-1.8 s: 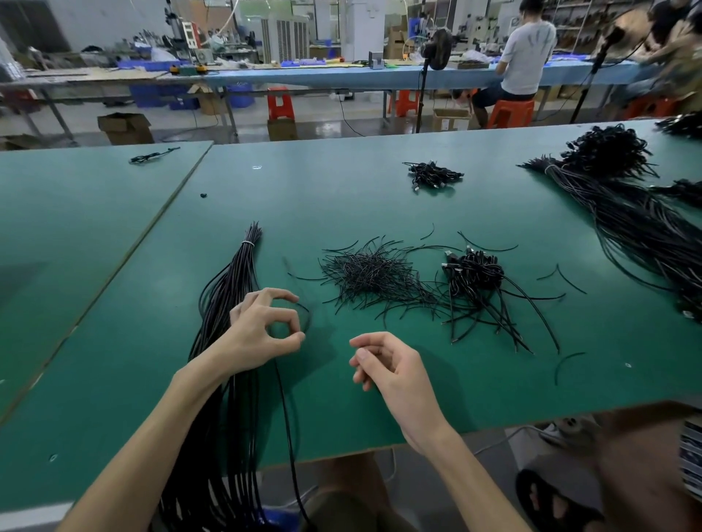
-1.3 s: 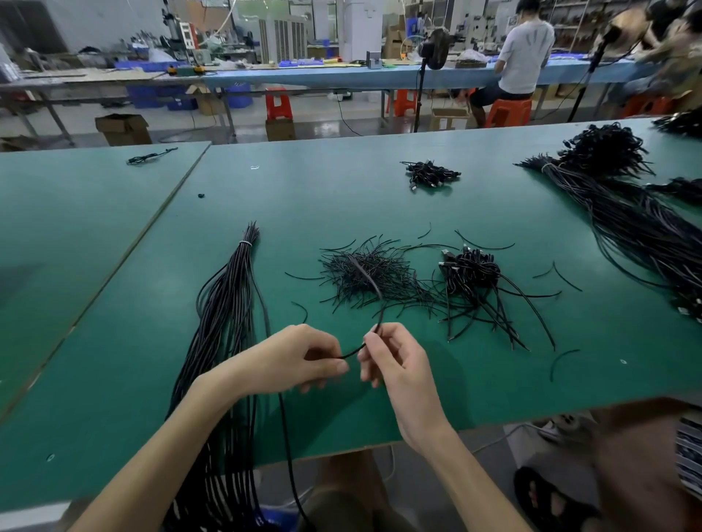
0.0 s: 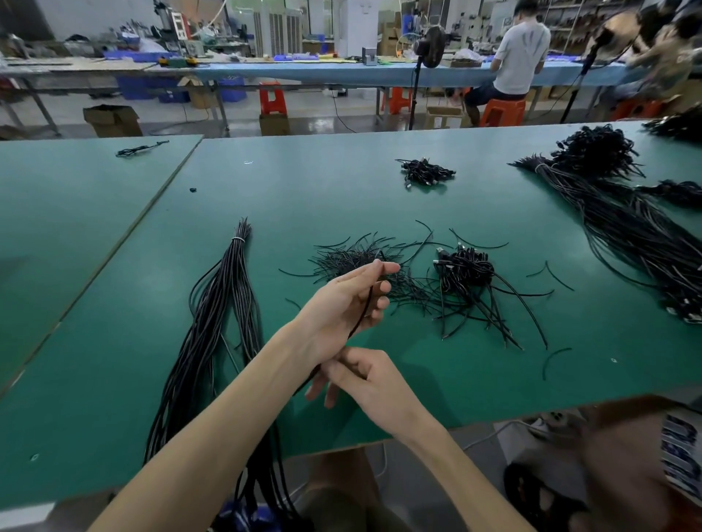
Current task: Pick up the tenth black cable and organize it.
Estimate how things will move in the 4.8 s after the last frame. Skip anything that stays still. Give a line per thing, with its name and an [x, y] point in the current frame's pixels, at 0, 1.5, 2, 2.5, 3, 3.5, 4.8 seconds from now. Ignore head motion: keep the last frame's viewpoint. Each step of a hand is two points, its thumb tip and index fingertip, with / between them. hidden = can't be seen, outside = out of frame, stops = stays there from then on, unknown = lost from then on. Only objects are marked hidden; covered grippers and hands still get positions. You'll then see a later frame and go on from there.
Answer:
black USB cable: [349, 338] [356, 350] [341, 352] [340, 365] [364, 339] [372, 341] [371, 351]
left hand: [384, 264]/[400, 270] [294, 260]/[310, 282] [294, 284]/[292, 319] [304, 280]/[314, 293] [286, 271]/[287, 281] [303, 276]/[292, 293] [314, 284]/[311, 314]
right hand: [326, 361]/[315, 375] [368, 338]/[360, 353] [358, 337]/[347, 348] [353, 337]/[345, 352] [390, 328]/[377, 342] [405, 326]/[401, 332] [409, 327]/[402, 331]

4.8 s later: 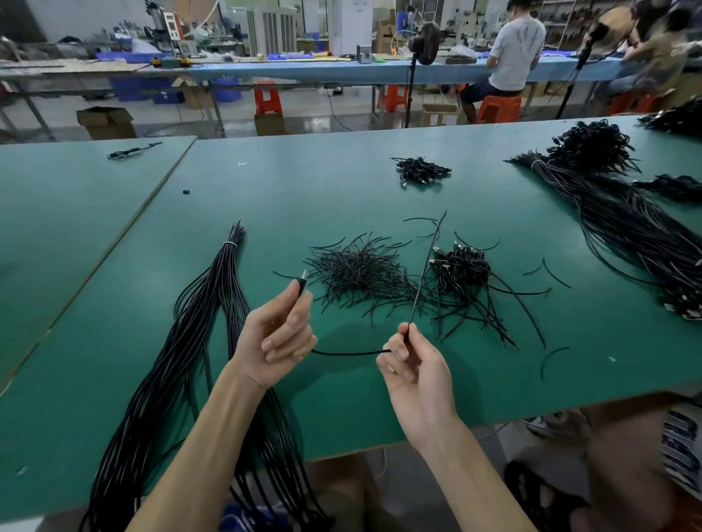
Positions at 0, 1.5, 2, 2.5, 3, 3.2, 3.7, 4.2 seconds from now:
black USB cable: [367, 353] [373, 324] [361, 341] [346, 341] [368, 332] [368, 324] [343, 333] [313, 341]
left hand: [308, 286]/[306, 317] [346, 307]/[357, 307] [332, 295]/[359, 313] [304, 280]/[320, 294] [360, 322]/[345, 348] [362, 333]/[358, 341] [339, 301]/[361, 317] [286, 278]/[295, 287]
right hand: [406, 328]/[399, 332] [391, 325]/[371, 321] [358, 337]/[339, 336] [363, 332]/[344, 340] [383, 320]/[373, 335] [398, 322]/[378, 329] [350, 338]/[344, 348] [361, 328]/[341, 354]

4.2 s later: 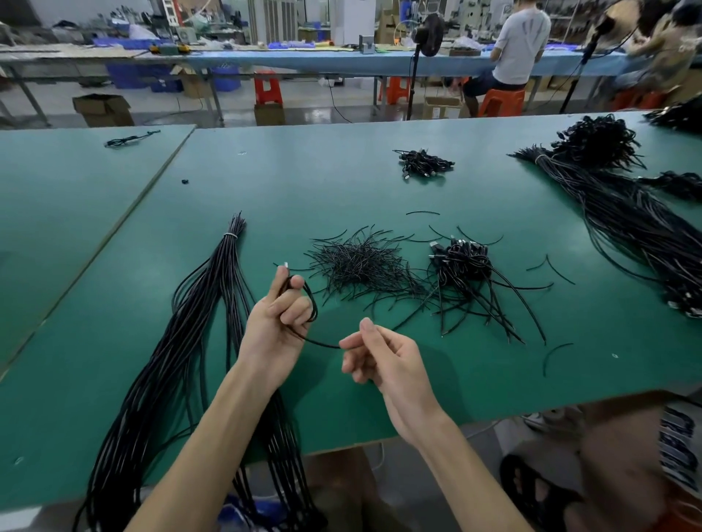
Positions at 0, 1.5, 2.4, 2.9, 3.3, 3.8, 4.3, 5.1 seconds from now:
black USB cable: [315, 335] [325, 324] [343, 334] [340, 319] [343, 312] [348, 306] [340, 311] [332, 315]
left hand: [288, 270]/[297, 280] [302, 288]/[309, 290] [343, 309]/[354, 323] [328, 297]/[338, 316] [330, 296]/[341, 316] [348, 315]/[356, 310] [336, 303]/[354, 300] [325, 297]/[338, 297]
right hand: [364, 322]/[343, 347] [334, 344]/[332, 321] [360, 316]/[358, 314] [333, 323]/[344, 293] [337, 328]/[347, 293] [348, 323]/[353, 293] [338, 328]/[341, 307] [346, 310]/[336, 320]

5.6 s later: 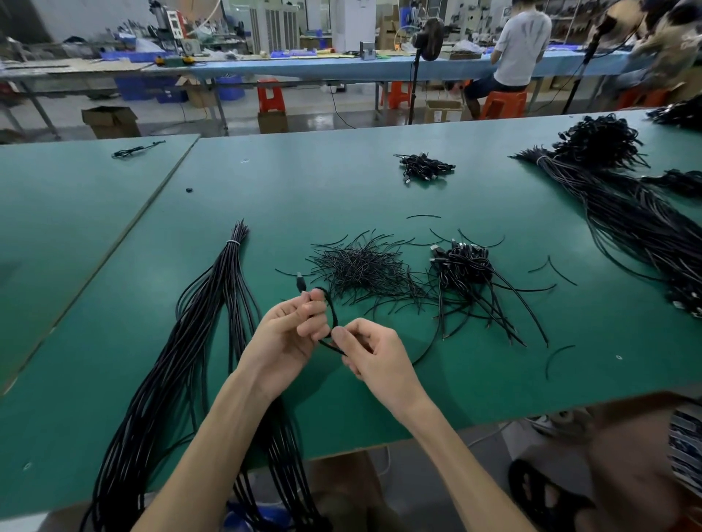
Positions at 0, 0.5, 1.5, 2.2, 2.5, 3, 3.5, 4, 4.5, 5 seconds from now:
black USB cable: [331, 318] [333, 317] [317, 304] [326, 307] [326, 308] [329, 313] [334, 319] [332, 316] stops
left hand: [320, 303]/[322, 298] [320, 309]/[333, 316] [321, 297]/[329, 316] [317, 304]/[326, 313] [319, 305]/[330, 308] [332, 305]/[337, 313] [328, 312]/[333, 317] [337, 314]/[343, 315] [338, 309]/[337, 323] [335, 309]/[345, 318]
right hand: [335, 328]/[336, 350] [343, 312]/[344, 341] [324, 311]/[320, 281] [321, 330]/[329, 289] [338, 326]/[339, 286] [341, 319]/[340, 287] [321, 328]/[342, 283] [339, 325]/[328, 303] [347, 324]/[338, 315] [347, 323]/[341, 290]

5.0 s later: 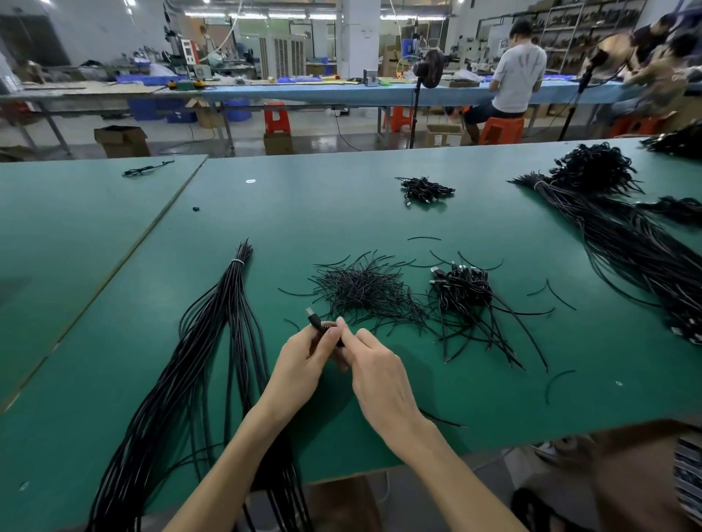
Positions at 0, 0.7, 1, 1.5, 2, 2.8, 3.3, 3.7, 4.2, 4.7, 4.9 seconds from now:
black USB cable: [331, 332] [331, 334] [337, 338] [365, 319] [377, 316] [374, 321] [372, 322] [369, 323] [365, 323] [363, 331] [361, 331]
black twist tie: hidden hidden hidden hidden [359, 291] [369, 333] [365, 329] [365, 339] [362, 341] [369, 348] [364, 348]
left hand: [335, 329]/[344, 338] [333, 327]/[336, 349] [340, 331]/[341, 355] [336, 305]/[338, 314] [354, 297]/[353, 296] [370, 339]/[363, 334] [366, 339]/[364, 316] [367, 345]/[369, 321] [362, 349]/[365, 316] [372, 351]/[378, 314] [364, 355]/[370, 320]
right hand: [346, 344]/[341, 311] [340, 347]/[345, 363] [346, 349]/[351, 372] [372, 327]/[370, 356] [384, 325]/[378, 353] [383, 332]/[374, 353] [377, 328]/[371, 353] [375, 330]/[369, 355] [372, 331]/[370, 360] [373, 335]/[376, 360] [372, 334]/[370, 362]

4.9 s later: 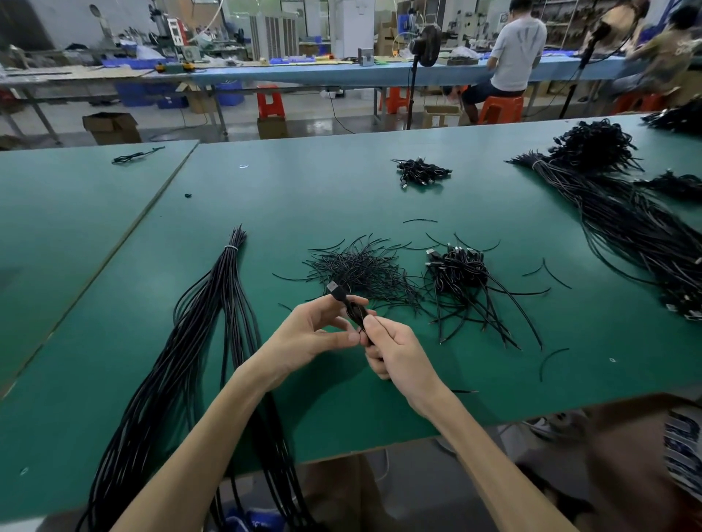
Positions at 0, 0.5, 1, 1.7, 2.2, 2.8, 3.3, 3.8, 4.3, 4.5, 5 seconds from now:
black USB cable: [356, 314] [353, 315] [348, 318] [345, 323] [346, 325] [358, 337] [330, 324] [347, 341] [358, 326] stops
black twist tie: [360, 331] [354, 328] [350, 329] [348, 333] [341, 330] [352, 332] [327, 316] [350, 329] [349, 326] [355, 329] [352, 331]
left hand: [360, 338]/[365, 303] [350, 332]/[353, 328] [346, 325]/[342, 346] [346, 325]/[337, 341] [332, 318]/[330, 336] [345, 330]/[338, 353] [322, 305]/[324, 324] [343, 320]/[337, 339] [344, 320]/[342, 344] [350, 323]/[346, 347] [344, 330]/[339, 352]
right hand: [368, 317]/[366, 345] [364, 318]/[362, 348] [360, 321]/[361, 351] [354, 324]/[345, 334] [348, 328]/[344, 354] [359, 328]/[353, 329] [347, 348]/[333, 310] [344, 338]/[350, 343] [360, 333]/[360, 322] [369, 318]/[364, 323] [356, 342]/[357, 311]

